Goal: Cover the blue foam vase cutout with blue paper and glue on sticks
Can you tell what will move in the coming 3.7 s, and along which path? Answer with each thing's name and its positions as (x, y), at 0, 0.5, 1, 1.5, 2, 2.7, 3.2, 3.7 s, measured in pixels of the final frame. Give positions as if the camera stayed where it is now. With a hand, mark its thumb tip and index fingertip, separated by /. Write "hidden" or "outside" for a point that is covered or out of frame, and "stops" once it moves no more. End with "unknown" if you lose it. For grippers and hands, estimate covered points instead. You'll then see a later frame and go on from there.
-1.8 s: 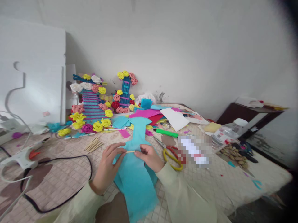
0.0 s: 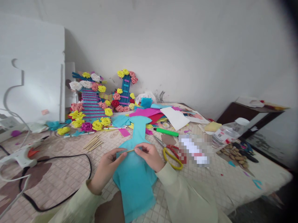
short wooden stick: (130, 151) (130, 151) (130, 151) (130, 150) (132, 150) (135, 141) (132, 146) (129, 148)
left hand: (127, 153)/(127, 152) (126, 152)/(126, 152) (126, 153)/(125, 152) (126, 152)/(125, 152) (126, 152)/(125, 152) (125, 147)/(124, 144) (126, 149)/(125, 148) (129, 150)/(129, 151)
right hand: (135, 149)/(134, 150) (134, 150)/(134, 151) (134, 149)/(134, 150) (135, 150)/(134, 150) (134, 152)/(133, 150) (142, 142)/(139, 142) (139, 146)/(137, 145) (135, 150)/(135, 149)

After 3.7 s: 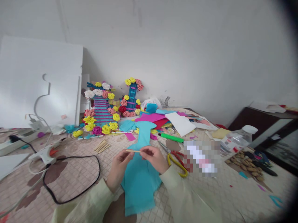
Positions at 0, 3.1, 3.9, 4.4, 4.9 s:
short wooden stick: (134, 151) (113, 142) (125, 148) hidden hidden
white hot glue gun: (45, 154) (173, 163) (161, 138) stops
left hand: (134, 153)/(134, 154) (117, 142)/(117, 144) (125, 143)/(124, 147) unknown
right hand: (139, 154)/(139, 153) (161, 180)/(157, 172) (155, 145)/(154, 145) (156, 143)/(154, 143) (158, 142)/(155, 142)

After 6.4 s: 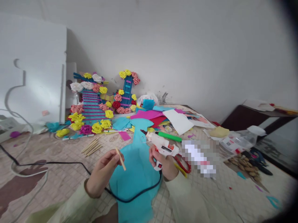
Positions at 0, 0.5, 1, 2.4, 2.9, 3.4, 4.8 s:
short wooden stick: (121, 159) (118, 161) (121, 166) (122, 166) (121, 166) (120, 164) (119, 163)
white hot glue gun: (161, 146) (152, 154) (151, 160) stops
left hand: (121, 156)/(122, 158) (118, 157)/(120, 157) (121, 161)/(122, 161) (123, 162)/(122, 163) (122, 163)/(122, 163) (120, 162)/(120, 162) (119, 159)/(119, 161)
right hand: (152, 151)/(153, 155) (143, 163)/(145, 166) (143, 168)/(144, 176) (143, 170)/(146, 175) (143, 169)/(147, 176) (143, 170)/(146, 176) (142, 173)/(146, 178)

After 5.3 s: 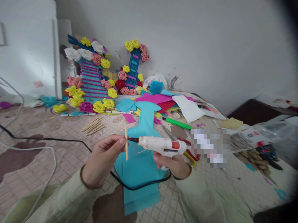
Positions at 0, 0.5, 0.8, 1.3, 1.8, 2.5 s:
short wooden stick: (127, 144) (128, 145) (127, 143) (125, 142) (125, 142) (122, 140)
left hand: (129, 141)/(128, 142) (130, 141)/(128, 143) (129, 140)/(127, 142) (127, 138)/(125, 138) (126, 138)/(125, 139) (124, 137)/(122, 136)

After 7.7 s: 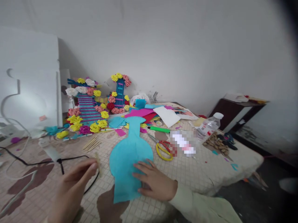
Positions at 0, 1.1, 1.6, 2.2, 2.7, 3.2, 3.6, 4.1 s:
right hand: (138, 191)/(132, 175) (138, 138)/(134, 139) (138, 139)/(134, 139) (137, 139)/(134, 140) (137, 140)/(134, 141) (135, 145)/(130, 145) (135, 147)/(128, 146) (135, 147)/(128, 146)

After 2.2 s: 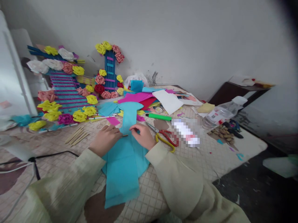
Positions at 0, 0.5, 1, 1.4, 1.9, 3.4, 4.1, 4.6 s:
left hand: (121, 136)/(122, 137) (119, 132)/(119, 132) (115, 143)/(118, 136) (118, 147)/(121, 139) (117, 146)/(120, 139) (114, 140)/(117, 135) (115, 140)/(121, 140) (116, 142)/(119, 139)
right hand: (133, 130)/(128, 131) (133, 131)/(128, 132) (131, 136)/(124, 136) (130, 138)/(122, 138) (130, 138)/(121, 138) (126, 137)/(125, 137) stops

